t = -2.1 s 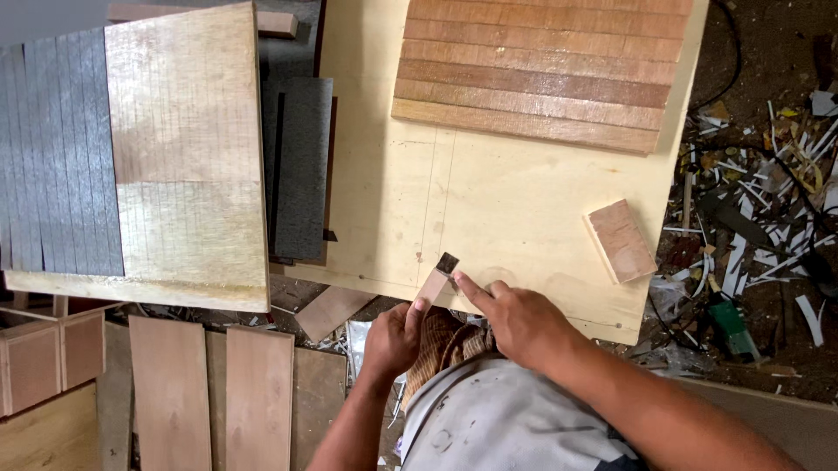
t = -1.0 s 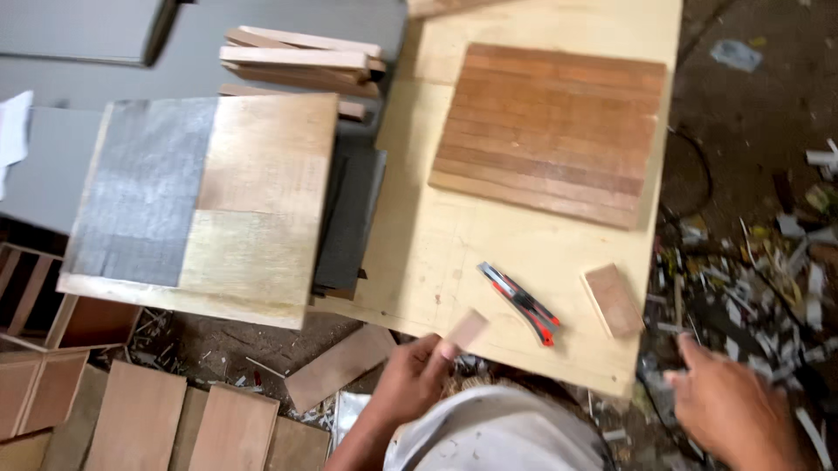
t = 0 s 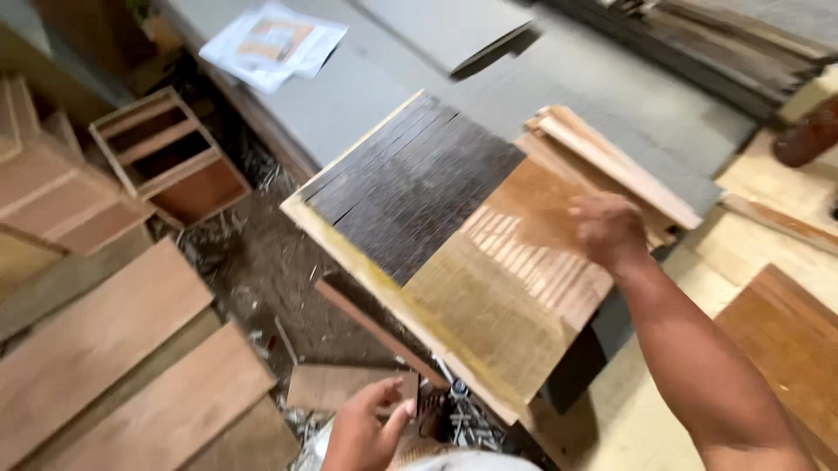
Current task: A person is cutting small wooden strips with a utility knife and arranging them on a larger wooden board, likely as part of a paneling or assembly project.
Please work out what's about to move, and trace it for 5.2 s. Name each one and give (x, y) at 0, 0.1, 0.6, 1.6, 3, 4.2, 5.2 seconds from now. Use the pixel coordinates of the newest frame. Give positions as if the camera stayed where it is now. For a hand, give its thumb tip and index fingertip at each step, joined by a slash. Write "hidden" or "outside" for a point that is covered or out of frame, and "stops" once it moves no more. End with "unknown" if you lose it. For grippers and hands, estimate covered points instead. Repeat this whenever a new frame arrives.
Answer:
light wood veneer strip: hidden hidden (451, 239) (693, 168) outside outside outside
brown wooden stick: outside outside outside outside outside (797, 460) outside
left hand: (414, 406)/(405, 382) (401, 391)/(395, 372) (385, 314)/(360, 293) (384, 313)/(354, 284) outside/(706, 447) (712, 372)/(687, 351) (683, 405)/(675, 373)
right hand: (577, 217)/(571, 208) (506, 235)/(506, 244) (414, 283)/(421, 281) outside outside outside outside

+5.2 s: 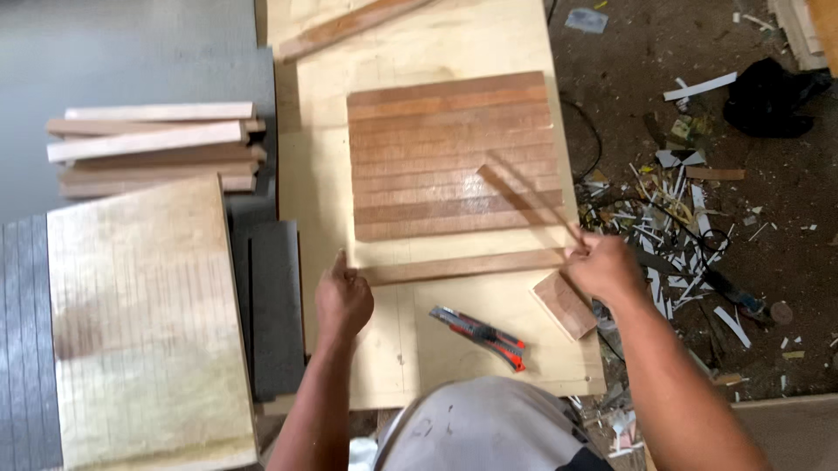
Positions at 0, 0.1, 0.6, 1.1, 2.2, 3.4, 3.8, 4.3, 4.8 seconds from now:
light wood veneer strip: (534, 199) (552, 197) (486, 275) (462, 272) (471, 273) (478, 270) stops
brown wooden stick: (463, 267) (461, 272) (450, 278) hidden hidden hidden hidden hidden hidden
left hand: (358, 284)/(349, 255) (353, 298)/(346, 270) (351, 302)/(347, 290) (351, 299)/(357, 289) (350, 302)/(351, 279) (360, 282)/(367, 284) (366, 293)/(368, 282) (358, 297)/(356, 268) (367, 303)/(360, 274)
right hand: (567, 261)/(565, 249) (568, 268)/(571, 256) (490, 286)/(475, 258) (465, 283)/(450, 261) (473, 285)/(455, 265) (475, 285)/(455, 262) (476, 282)/(455, 263) (472, 282)/(460, 268) (474, 281)/(461, 267)

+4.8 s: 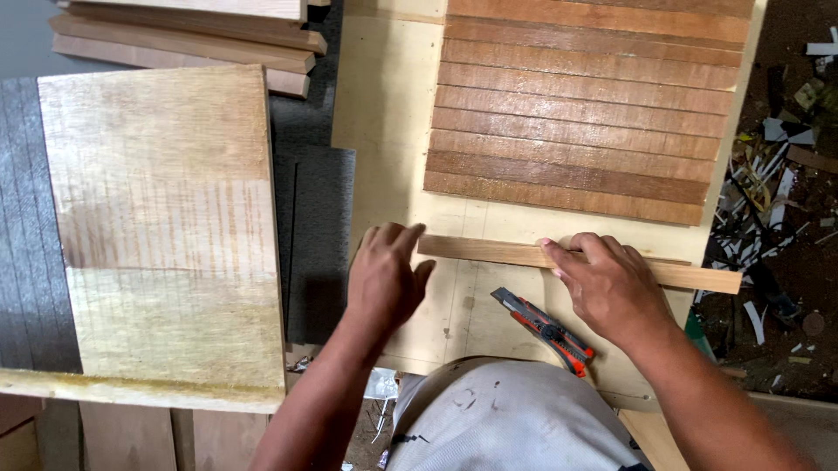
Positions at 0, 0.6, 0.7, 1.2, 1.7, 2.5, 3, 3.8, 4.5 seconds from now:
small wooden block: (649, 332) (649, 332) (649, 332) (649, 332) (649, 332) (646, 318) (705, 270) (513, 263) (419, 264)
light wood veneer strip: (579, 262) (577, 262) (575, 259) (581, 260) (581, 260) (581, 272) (575, 275) (546, 273) (542, 276)
left hand: (429, 271)/(426, 235) (505, 262)/(505, 249) (506, 261)/(505, 249) (509, 264)/(506, 251) (510, 264)/(509, 251) (503, 281)/(503, 258) (489, 280)/(498, 254) (410, 305)/(393, 261) (398, 303)/(396, 257)
right hand: (561, 273)/(548, 250) (592, 280)/(591, 253) (623, 283)/(621, 258) (678, 284)/(675, 264) (684, 280)/(676, 265) (648, 345)/(688, 308) (692, 287)/(747, 255) (502, 282)/(526, 240) (408, 281)/(420, 237)

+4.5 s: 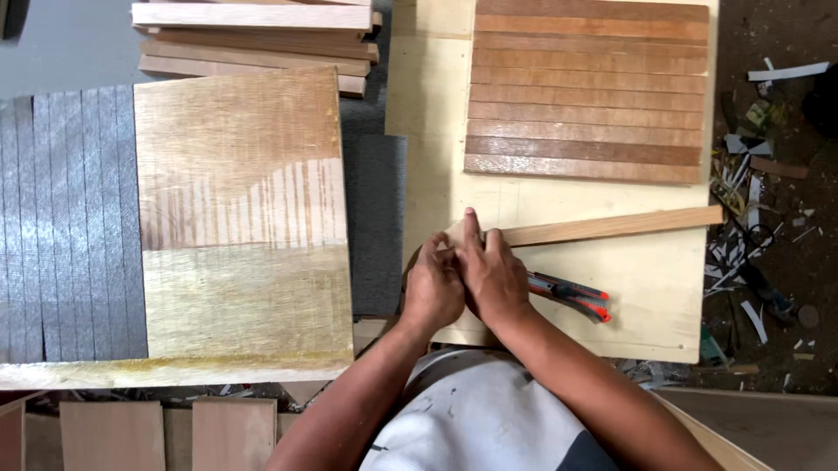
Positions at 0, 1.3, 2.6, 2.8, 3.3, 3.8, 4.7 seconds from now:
red and black utility knife: (560, 290) (560, 290) (640, 271) (613, 266) (598, 267) (602, 272) (604, 283)
small wooden block: (465, 235) (784, 223) (673, 277) stops
brown wooden stick: hidden hidden (496, 300) (498, 300) (507, 295) (506, 294) (522, 288)
left hand: (449, 271)/(442, 232) (482, 236)/(459, 218) (535, 293)/(521, 258) (566, 276)/(548, 244) (573, 265)/(564, 245) (572, 264)/(562, 247) (580, 262)/(569, 248)
right hand: (459, 248)/(468, 207) (776, 236)/(831, 201) (651, 303)/(642, 255) (631, 302)/(617, 258) (621, 302)/(603, 254) (619, 304)/(601, 254) (619, 320)/(598, 271)

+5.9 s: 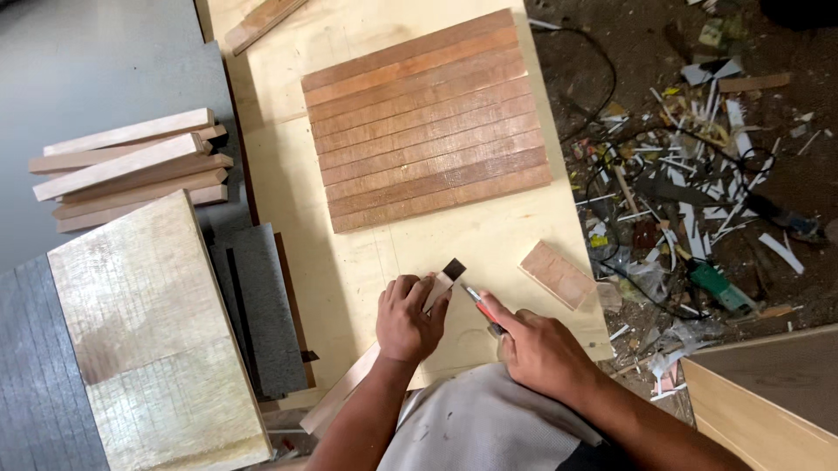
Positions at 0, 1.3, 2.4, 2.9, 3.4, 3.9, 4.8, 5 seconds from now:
brown wooden stick: (381, 349) outside hidden hidden hidden hidden hidden hidden
left hand: (447, 295)/(435, 282) outside outside outside outside outside/(142, 469) outside/(144, 464) outside/(139, 469)
right hand: (510, 345)/(487, 295) (470, 393)/(472, 338) (55, 348)/(63, 352) outside/(93, 465) outside (78, 464)/(75, 461) (96, 470)/(102, 459) outside/(97, 468)

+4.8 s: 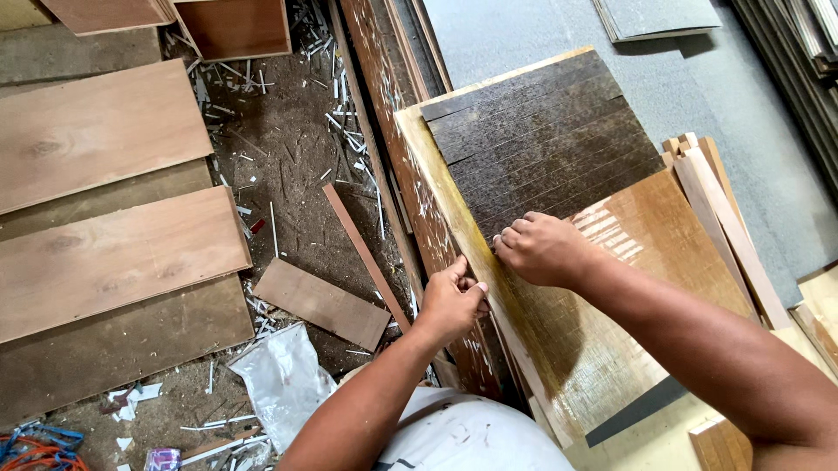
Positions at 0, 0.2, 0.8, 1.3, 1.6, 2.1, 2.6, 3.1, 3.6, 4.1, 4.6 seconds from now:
light wood veneer strip: (576, 213) (575, 215) (729, 152) outside outside outside outside outside outside outside outside
left hand: (481, 286)/(462, 258) (483, 287)/(462, 257) (488, 284)/(487, 258) (482, 275)/(480, 277) (672, 440)/(676, 405) outside/(715, 445) outside/(669, 446) outside/(690, 458) outside/(687, 461) outside outside
right hand: (509, 254)/(511, 252) (506, 257)/(508, 251) (787, 167)/(754, 172) outside outside outside outside outside outside outside outside

